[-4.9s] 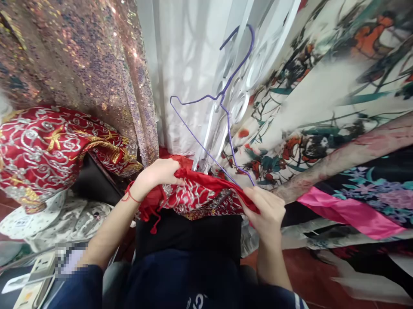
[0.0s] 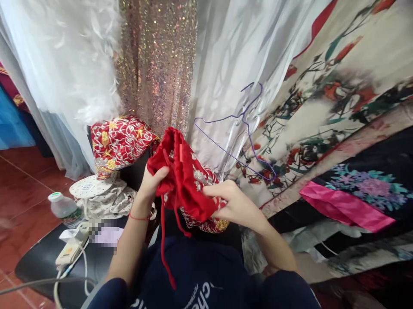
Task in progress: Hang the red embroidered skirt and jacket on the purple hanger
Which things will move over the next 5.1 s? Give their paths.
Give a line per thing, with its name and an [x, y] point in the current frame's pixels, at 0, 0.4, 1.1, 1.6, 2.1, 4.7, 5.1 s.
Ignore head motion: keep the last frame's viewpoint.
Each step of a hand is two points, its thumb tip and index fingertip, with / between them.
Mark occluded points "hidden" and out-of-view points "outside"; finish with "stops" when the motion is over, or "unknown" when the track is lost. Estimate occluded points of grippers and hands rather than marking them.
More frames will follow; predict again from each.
red embroidered skirt: [185, 182] [247, 175] [217, 183] [220, 184] [231, 193] [216, 175] [228, 176]
purple wire hanger: [242, 118] [242, 118] [242, 118] [242, 118] [245, 114] [246, 114] [252, 118]
left hand: [175, 159]/[175, 154] [207, 137]/[205, 134] [198, 142]/[195, 148] [216, 149]/[215, 151] [228, 158]/[225, 161] [177, 120]/[177, 126] [222, 132]/[220, 139]
right hand: [195, 209]/[206, 209] [350, 167]/[346, 184] [261, 186]/[248, 176] [256, 191]/[251, 191] [290, 184]/[281, 184] [255, 142]/[252, 142] [263, 147]/[262, 144]

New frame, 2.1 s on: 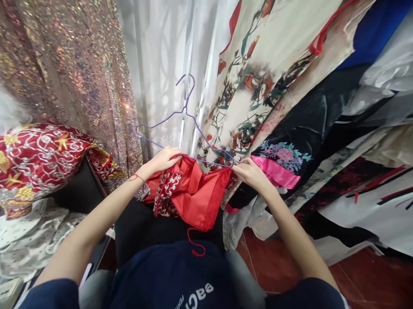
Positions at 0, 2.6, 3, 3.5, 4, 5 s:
red embroidered skirt: [188, 191] [172, 177] [182, 176] [166, 177] [167, 173] [186, 174]
left hand: [179, 157]/[179, 161] [118, 125]/[118, 131] [164, 133]/[165, 140] [108, 130]/[112, 133] [116, 131]/[116, 128] [185, 131]/[176, 139]
right hand: [233, 169]/[228, 171] [200, 137]/[199, 137] [207, 141]/[207, 138] [197, 141]/[198, 139] [200, 140]/[202, 139] [213, 137]/[210, 132]

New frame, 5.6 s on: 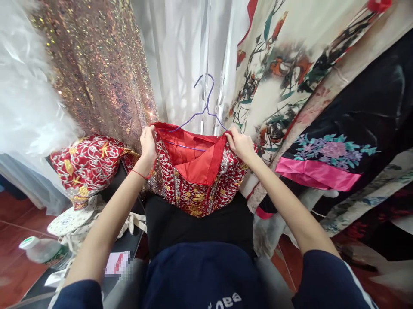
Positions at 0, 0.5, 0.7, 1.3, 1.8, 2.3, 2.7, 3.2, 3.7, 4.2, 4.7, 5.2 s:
red embroidered skirt: [195, 172] [201, 174] [202, 172] [203, 172] [196, 174] [199, 175] [198, 176] [199, 174] [196, 164] [190, 153] [197, 147] [191, 142]
left hand: [154, 126]/[155, 134] [174, 132]/[163, 129] [173, 131]/[167, 127] [163, 126]/[161, 132] [160, 129]/[160, 134] [153, 131]/[168, 134] [166, 147]/[170, 140] [180, 143]/[178, 137] [181, 142]/[180, 144] [183, 141]/[182, 143] [183, 140]/[179, 145] [187, 138]/[182, 145]
right hand: [228, 134]/[228, 133] [244, 131]/[238, 132] [247, 132]/[241, 135] [255, 132]/[254, 134] [232, 153]/[231, 135] [197, 146]/[194, 147] [192, 141]/[190, 142] [177, 139]/[183, 140] [168, 130]/[179, 134] [174, 120]/[176, 127] [182, 150]/[186, 150] [190, 110]/[184, 107]

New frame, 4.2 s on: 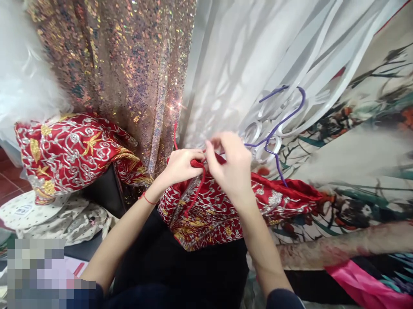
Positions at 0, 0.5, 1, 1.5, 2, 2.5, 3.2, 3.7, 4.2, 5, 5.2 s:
red embroidered skirt: [216, 206] [228, 194] [224, 190] [232, 196] [233, 196] [234, 195] [232, 198] [236, 198] [228, 190] [229, 188] [230, 183]
left hand: [205, 166]/[202, 168] [205, 164]/[198, 170] [213, 167]/[201, 171] [215, 166]/[201, 171] [218, 171]/[205, 176] [216, 168]/[204, 171] [182, 204]/[180, 203] [183, 200]/[186, 205] [184, 180]/[181, 179] [184, 130]/[177, 145] [177, 129]/[169, 144]
right hand: [209, 143]/[207, 151] [199, 180]/[205, 181] [246, 139]/[233, 125] [180, 201]/[180, 202] [187, 193]/[184, 197] [185, 196]/[186, 198] [185, 198]/[182, 200] [189, 186]/[184, 190] [265, 211]/[259, 206] [298, 171]/[289, 167] [317, 176]/[307, 175]

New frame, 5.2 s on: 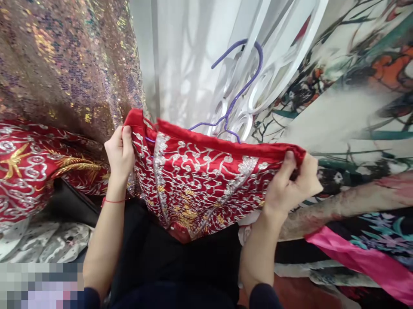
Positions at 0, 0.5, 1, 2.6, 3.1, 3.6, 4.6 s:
red embroidered skirt: [200, 180] [216, 187] [211, 186] [203, 185] [204, 185] [200, 186] [204, 179]
left hand: [129, 127]/[128, 145] [147, 157]/[147, 164] [149, 166]/[144, 157] [148, 174]/[144, 174] [144, 142]/[146, 156] [155, 149]/[143, 162] [154, 135]/[147, 154]
right hand: [289, 156]/[280, 155] [191, 190]/[190, 191] [170, 187]/[167, 193] [278, 209]/[260, 205] [297, 182]/[296, 197] [271, 168]/[271, 182] unknown

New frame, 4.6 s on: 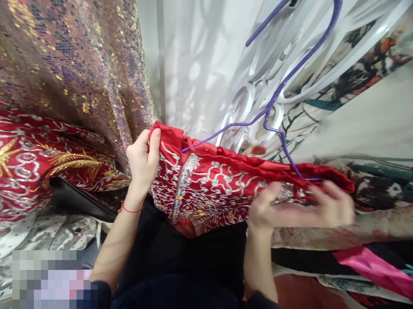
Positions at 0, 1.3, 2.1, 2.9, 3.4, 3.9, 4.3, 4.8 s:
red embroidered skirt: [216, 182] [234, 187] [235, 193] [224, 181] [227, 189] [227, 190] [231, 186] [217, 176]
left hand: [157, 129]/[149, 151] [176, 175]/[175, 181] [185, 144]/[183, 138] [153, 197]/[165, 191] [157, 139]/[161, 134] [162, 111]/[157, 113] [160, 116]/[157, 116] [152, 112]/[148, 114]

